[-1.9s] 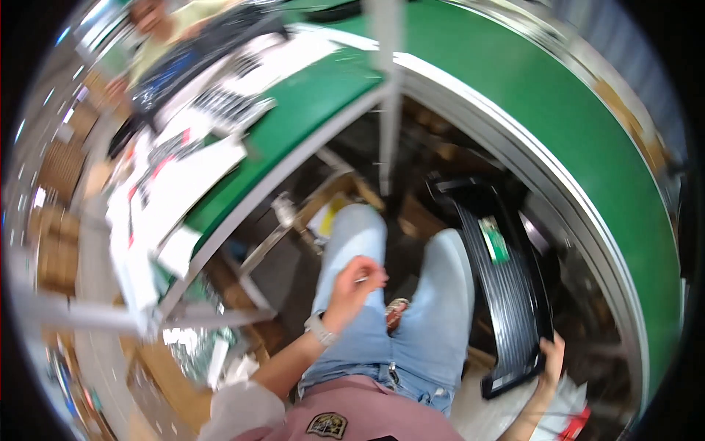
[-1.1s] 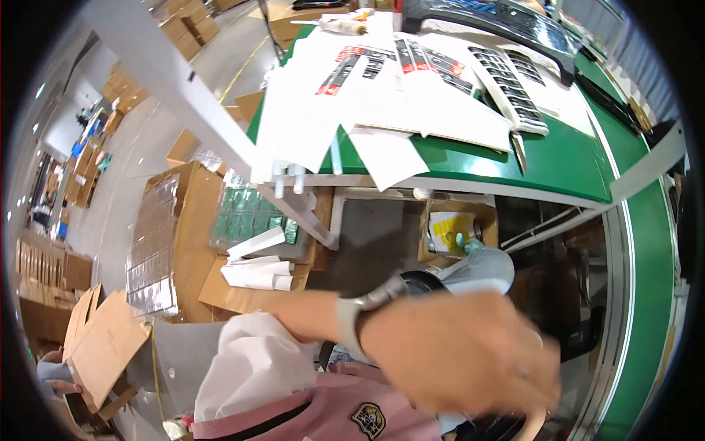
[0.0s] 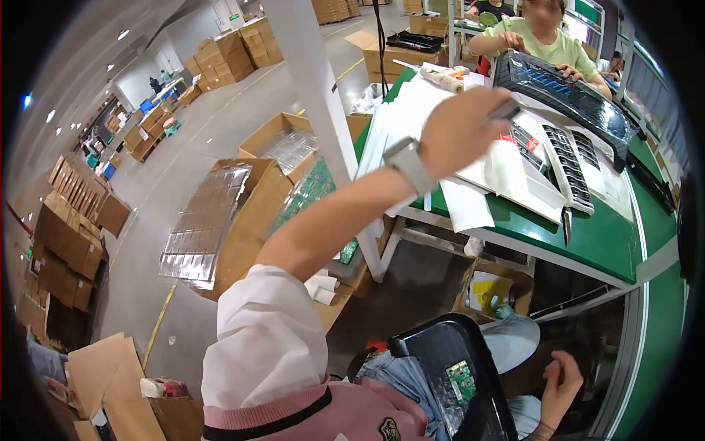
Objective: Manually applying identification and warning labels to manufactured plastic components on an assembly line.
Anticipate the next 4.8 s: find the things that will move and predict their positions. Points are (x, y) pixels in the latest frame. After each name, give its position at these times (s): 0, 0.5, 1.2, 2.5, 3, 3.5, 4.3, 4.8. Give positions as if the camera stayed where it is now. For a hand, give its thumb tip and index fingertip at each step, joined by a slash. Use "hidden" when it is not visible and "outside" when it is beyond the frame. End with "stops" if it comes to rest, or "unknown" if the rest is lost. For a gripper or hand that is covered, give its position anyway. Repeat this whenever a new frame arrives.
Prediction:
sheet of red and black warning labels: (468, 138) (521, 271) (514, 276) (478, 332) (463, 215) (416, 162) (451, 152) (451, 152)
red and black warning label: hidden hidden hidden (521, 340) (565, 331) (594, 268) (609, 165) (632, 197)
left hand: (510, 128)/(511, 97) (560, 307)/(593, 293) (552, 334)/(575, 322) (556, 343)/(552, 335) (500, 124)/(493, 130) (457, 93)/(446, 83) (596, 198)/(606, 186) (609, 219)/(612, 212)
right hand: (556, 364)/(559, 357) (566, 323)/(581, 308) (566, 343)/(579, 340) (556, 346)/(571, 339) (578, 361)/(583, 363) (597, 262)/(628, 244) (596, 211)/(620, 195) (617, 231)/(638, 211)

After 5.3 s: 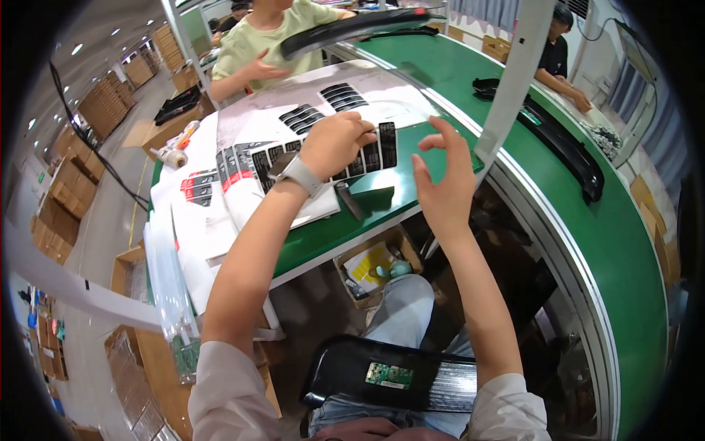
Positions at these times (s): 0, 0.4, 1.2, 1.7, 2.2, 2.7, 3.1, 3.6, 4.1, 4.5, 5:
black plastic console panel with circuit board: (397, 377) (397, 377) (397, 377) (397, 377) (407, 379) (430, 354) (431, 347) (428, 351) (424, 361) stops
sheet of black identification labels: (325, 158) (344, 169) (322, 171) (309, 202) stops
red and black warning label: (397, 99) (381, 111) (441, 110) (467, 213) (465, 333) (503, 312) (400, 361) (400, 347) (395, 353) (394, 356) (390, 357)
black identification label: (387, 146) (398, 159) (449, 187) (419, 256) (375, 295) (352, 286) (375, 288) (372, 303) (374, 317) (376, 325) (367, 316)
left hand: (376, 140)/(374, 131) (382, 155)/(381, 145) (392, 169)/(393, 153) (418, 268)/(414, 254) (377, 321)/(369, 290) (372, 322)/(352, 286) (357, 308)/(370, 288) (373, 340)/(369, 304) (364, 342)/(366, 311) (362, 345)/(370, 318) (364, 351)/(364, 311)
right hand: (419, 161)/(432, 119) (405, 155)/(412, 115) (445, 186)/(470, 144) (473, 288)/(501, 237) (475, 368)/(480, 339) (500, 374)/(521, 341) (444, 372)/(448, 367) (435, 353)/(439, 353) (428, 358)/(434, 359) (425, 362)/(431, 362) (425, 364)/(430, 364)

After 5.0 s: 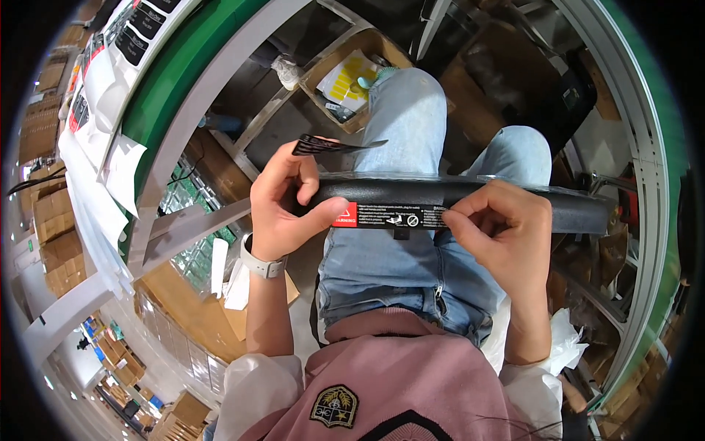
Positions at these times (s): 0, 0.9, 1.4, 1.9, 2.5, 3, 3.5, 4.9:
black plastic console panel with circuit board: (441, 203) (447, 197) (459, 185) (459, 185) (459, 185) (459, 185) (469, 192) (504, 208)
red and black warning label: (390, 216) (391, 208) (384, 197) stops
black identification label: (334, 146) (321, 139) (514, 123) (543, 178) (593, 236) (587, 239) (580, 221) (566, 227)
left hand: (346, 207)/(326, 138) (342, 197)/(316, 134) (478, 201)/(496, 132) (522, 209)/(525, 172) (581, 206)/(575, 193) (567, 225)/(567, 218) (564, 216)/(556, 211) (550, 217)/(544, 197)
right hand: (452, 215)/(462, 215) (458, 231)/(439, 202) (541, 206)/(541, 158) (570, 206)/(570, 201) (603, 261)/(607, 253) (607, 235)/(606, 233) (597, 224)/(600, 227) (581, 228)/(588, 231)

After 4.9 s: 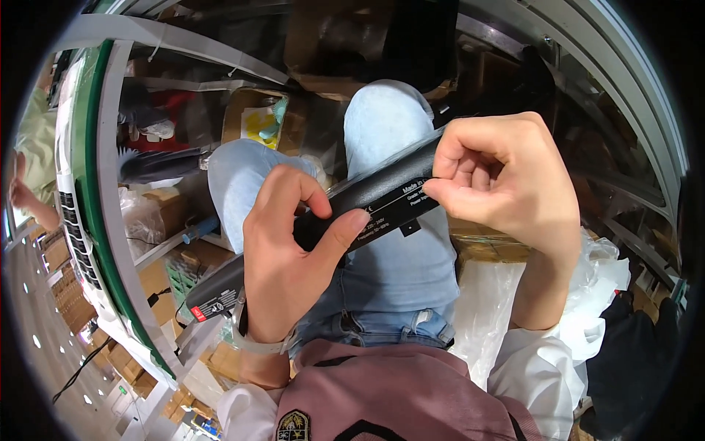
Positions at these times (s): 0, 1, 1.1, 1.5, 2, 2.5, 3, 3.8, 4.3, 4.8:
black plastic console panel with circuit board: (347, 215) (282, 243) (273, 220) hidden hidden hidden hidden hidden hidden hidden
black plastic console panel with circuit board: hidden hidden hidden hidden hidden (427, 41) (494, 71) (298, 273) stops
sheet of black identification labels: (81, 243) (81, 243) (81, 243) (81, 243) (81, 243) (81, 243) (81, 243) (81, 243) (86, 217) (47, 265)
red and black warning label: (217, 304) (191, 298) (115, 253) hidden hidden hidden hidden hidden hidden hidden
black identification label: (391, 212) (410, 211) hidden hidden hidden hidden hidden hidden hidden hidden
left hand: (359, 215)/(317, 210) (332, 350)/(318, 360) outside (348, 385)/(339, 379) (280, 359)/(283, 357) outside (206, 238)/(205, 203) (104, 321)/(99, 319) (100, 244)/(90, 246) (75, 290)/(72, 273)
right hand: (438, 184)/(455, 180) (488, 189)/(437, 168) (571, 199)/(558, 164) unknown

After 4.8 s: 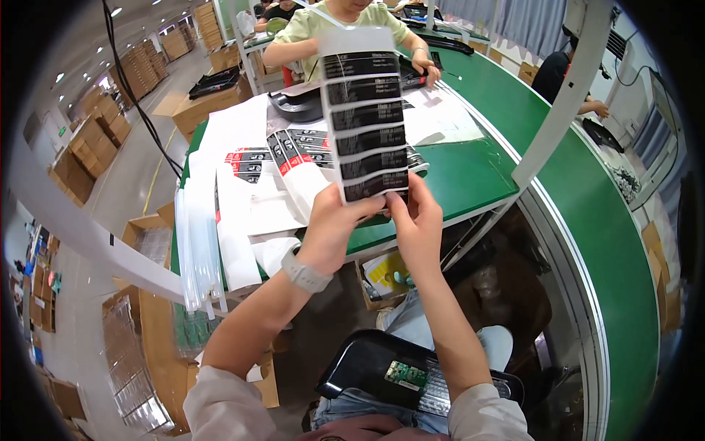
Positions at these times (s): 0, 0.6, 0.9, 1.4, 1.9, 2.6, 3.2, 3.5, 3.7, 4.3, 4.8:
sheet of black identification labels: (367, 121) (327, 202) (333, 204) (359, 160) (388, 153) stops
sheet of red and black warning labels: (300, 171) (300, 171) (300, 171) (300, 171) (279, 175) (355, 213) (411, 261) (416, 261) (416, 261) (369, 296) (343, 169)
black identification label: (377, 185) (397, 252) (397, 256) (438, 237) (451, 115) (440, 90) (453, 161) (452, 165) (463, 176) (447, 171) (566, 352)
red and black warning label: hidden hidden hidden hidden hidden hidden hidden hidden hidden (438, 295) (519, 308)
left hand: (376, 190)/(376, 177) (367, 237)/(358, 209) (376, 242)/(368, 216) (390, 173)/(385, 166) (322, 140)/(283, 138) (345, 218)/(355, 171) (418, 267)/(430, 249) (421, 269)/(431, 252) (422, 269)/(430, 251) (404, 225)/(409, 217) (347, 136)/(340, 124)
right hand: (387, 196)/(392, 173) (415, 248)/(423, 228) (417, 253)/(422, 239) (465, 235)/(469, 236) (401, 169)/(439, 130) (417, 171)/(445, 104) (446, 262)/(463, 212) (452, 264)/(465, 226) (452, 262)/(466, 223) (439, 243)/(458, 219) (525, 339)/(555, 314)

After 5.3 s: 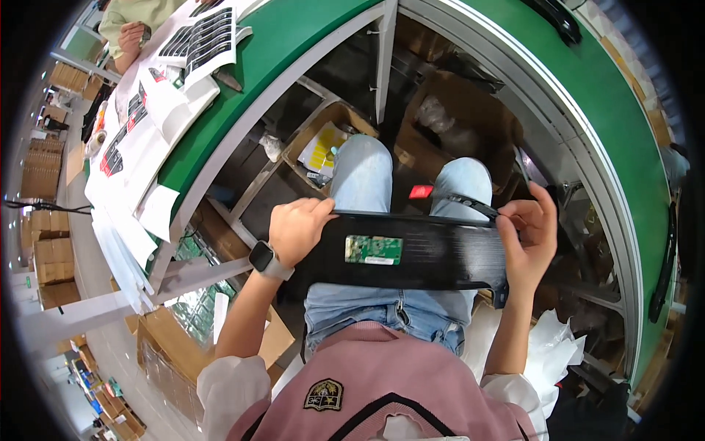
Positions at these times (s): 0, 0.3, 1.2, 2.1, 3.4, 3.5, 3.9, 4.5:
black plastic console panel with circuit board: (397, 251) (405, 233) (394, 253) (393, 254) (444, 260) stops
black identification label: (522, 168) (484, 186) hidden (388, 178) (517, 261) (510, 270) (501, 271) (482, 275)
red and black warning label: (454, 198) (389, 238) (347, 252) stops
left hand: (329, 218)/(328, 208) (345, 252)/(341, 217) (321, 250)/(307, 262) (319, 251)/(288, 262) (482, 250)/(483, 236) (488, 260)/(487, 239) (469, 276)/(475, 254) (473, 270)/(470, 256)
right hand: (500, 220)/(528, 182) (456, 245)/(492, 182) (402, 259)/(414, 198) (398, 262)/(400, 201) (535, 272)/(535, 266) (529, 278)/(529, 272) (522, 283)/(526, 275) (514, 294)/(525, 284)

